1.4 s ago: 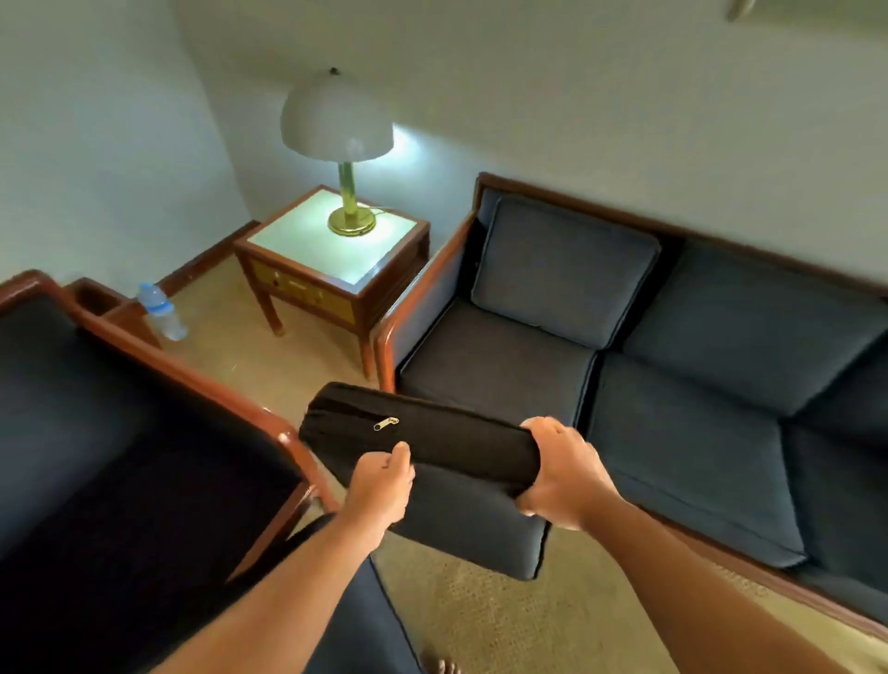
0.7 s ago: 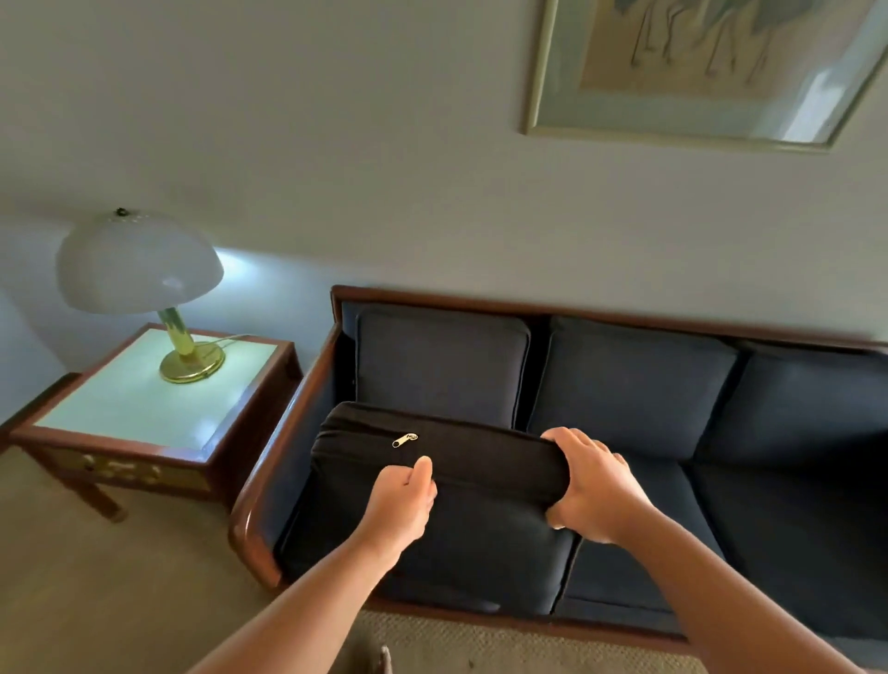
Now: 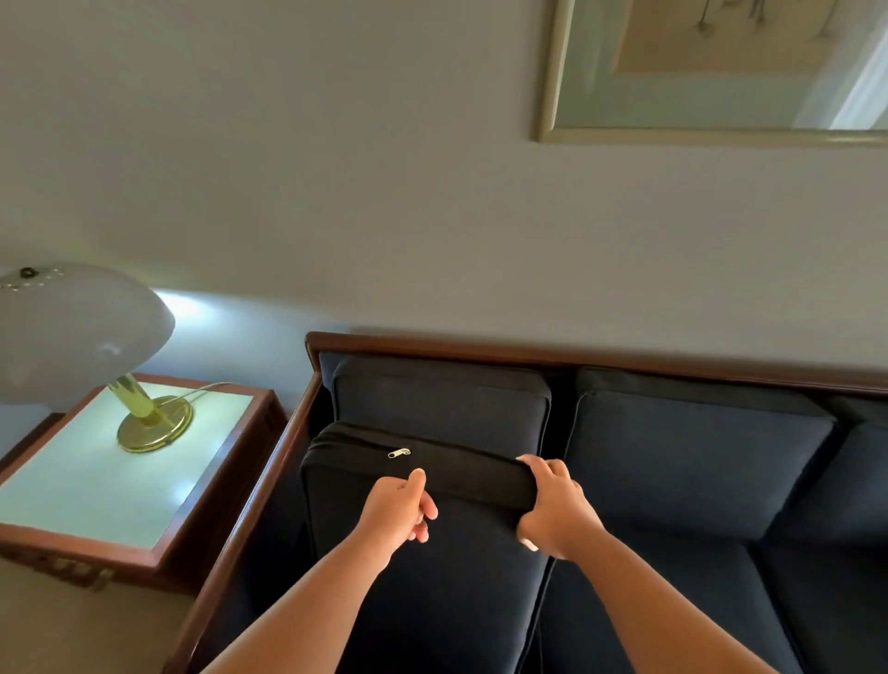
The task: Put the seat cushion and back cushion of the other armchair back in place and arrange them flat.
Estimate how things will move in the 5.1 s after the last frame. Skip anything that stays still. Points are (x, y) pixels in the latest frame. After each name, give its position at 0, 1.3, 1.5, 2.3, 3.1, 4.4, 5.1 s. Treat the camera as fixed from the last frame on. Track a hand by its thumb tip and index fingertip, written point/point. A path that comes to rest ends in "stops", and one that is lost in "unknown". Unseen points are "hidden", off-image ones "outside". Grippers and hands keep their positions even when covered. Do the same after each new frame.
dark grey back cushion with metal zipper: (423, 542) outside outside hidden hidden hidden hidden
right hand: (526, 536)/(515, 463) outside unknown

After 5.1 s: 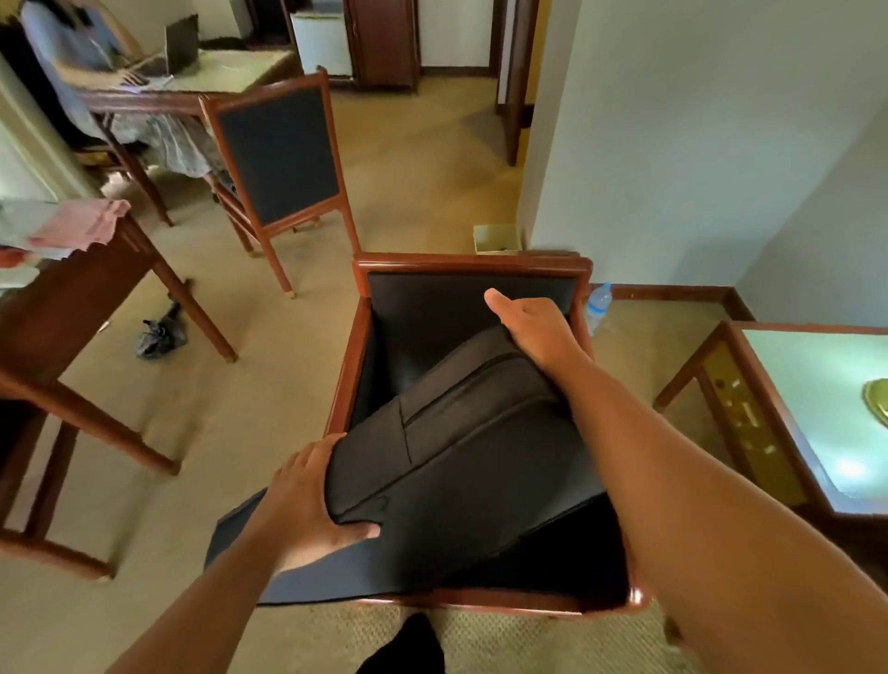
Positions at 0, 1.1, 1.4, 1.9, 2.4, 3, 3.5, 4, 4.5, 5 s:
large dark grey seat cushion: (437, 479) (431, 469) (471, 442) (426, 458) (446, 460) (476, 439) (528, 358) (500, 424) (524, 448) (557, 512)
left hand: (379, 533)/(348, 436) (381, 492)/(356, 451) (496, 393)/(465, 359) (424, 425)/(382, 375) (348, 497)/(292, 449) (405, 431)/(373, 393) (672, 237)/(638, 190) (481, 328)/(487, 288) (464, 346)/(506, 328) (484, 415)/(548, 358)
right hand: (483, 292)/(517, 326) (472, 408)/(430, 369) (581, 356)/(543, 317) (497, 400)/(482, 337) (401, 459)/(357, 396) (464, 402)/(444, 347) (683, 345)/(693, 282) (506, 392)/(551, 343) (513, 337)/(537, 305) (578, 495)/(632, 399)

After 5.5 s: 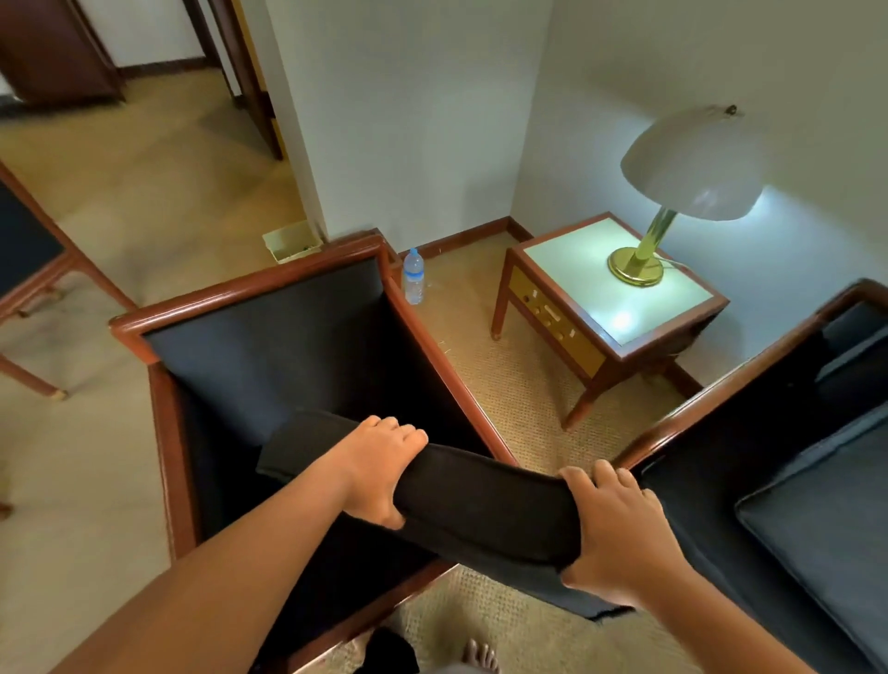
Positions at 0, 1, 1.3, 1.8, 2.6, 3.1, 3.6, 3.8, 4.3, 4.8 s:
large dark grey seat cushion: (465, 514) (349, 533) (345, 552) (362, 593) outside (396, 661) (372, 549) (370, 541) (345, 485) (333, 459)
left hand: (407, 520)/(421, 449) (318, 574)/(271, 496) (326, 616)/(270, 562) (345, 660)/(277, 583) outside outside (340, 611)/(331, 572) (328, 562)/(306, 519) (321, 514)/(284, 464) (315, 487)/(277, 443)
right hand: (542, 565)/(547, 470) (472, 465)/(425, 421) (473, 472)/(425, 432) (442, 603)/(408, 485) outside outside (417, 551)/(401, 514) (391, 526)/(383, 475) (357, 492)/(363, 432) (345, 466)/(351, 408)

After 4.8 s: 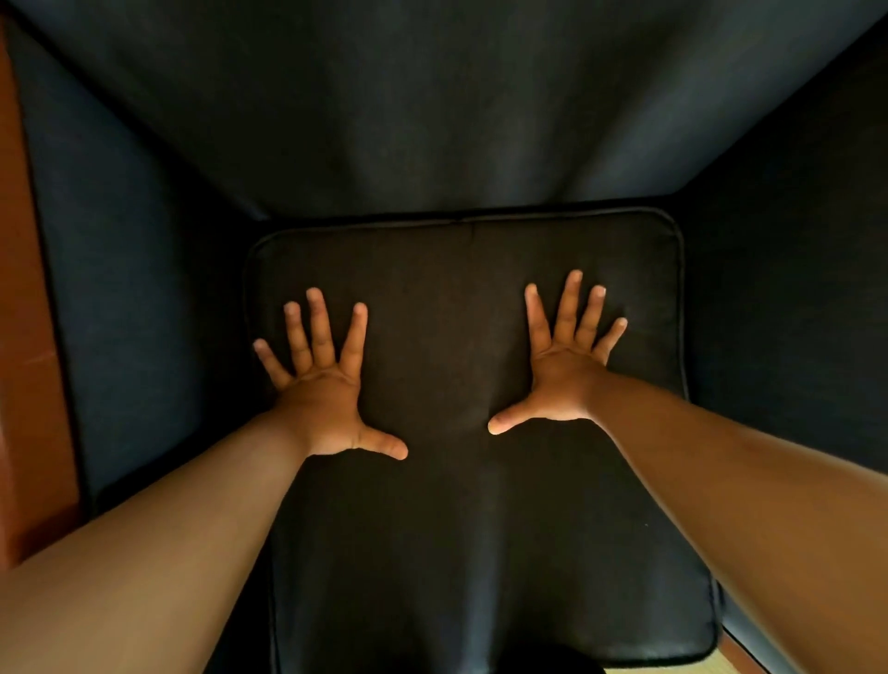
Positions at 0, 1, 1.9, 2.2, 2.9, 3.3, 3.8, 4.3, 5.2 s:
large dark grey seat cushion: (475, 431) (563, 630) stops

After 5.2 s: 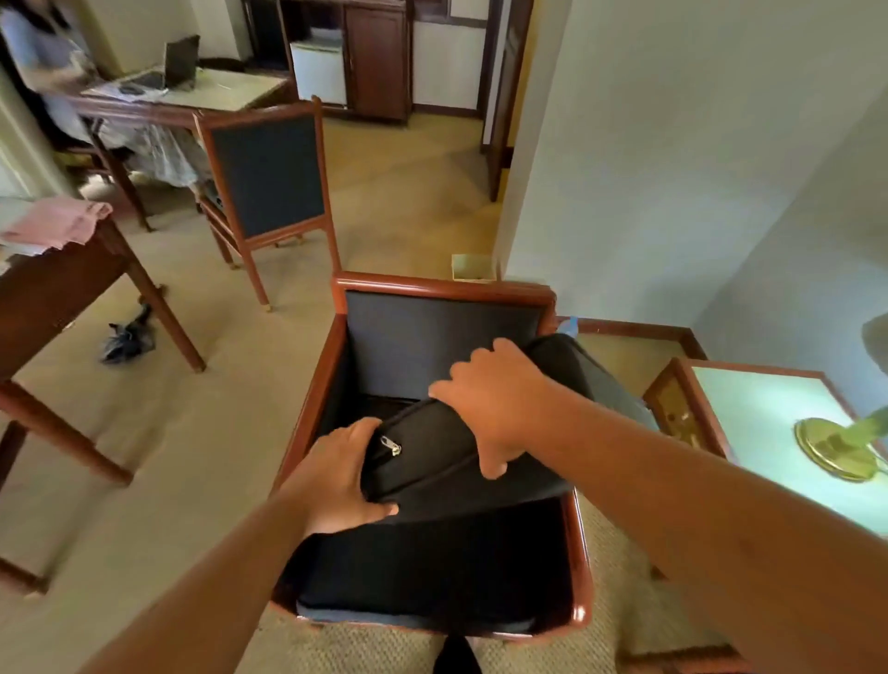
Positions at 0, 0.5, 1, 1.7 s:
dark grey back cushion with metal zipper: (499, 442) (455, 412) (412, 440) (423, 499)
left hand: (398, 512)/(383, 425) (394, 440)/(359, 370) (395, 430)/(373, 375) (386, 480)/(402, 406)
right hand: (485, 476)/(442, 402) (457, 383)/(416, 310) (504, 443)/(504, 390) (472, 457)/(461, 409)

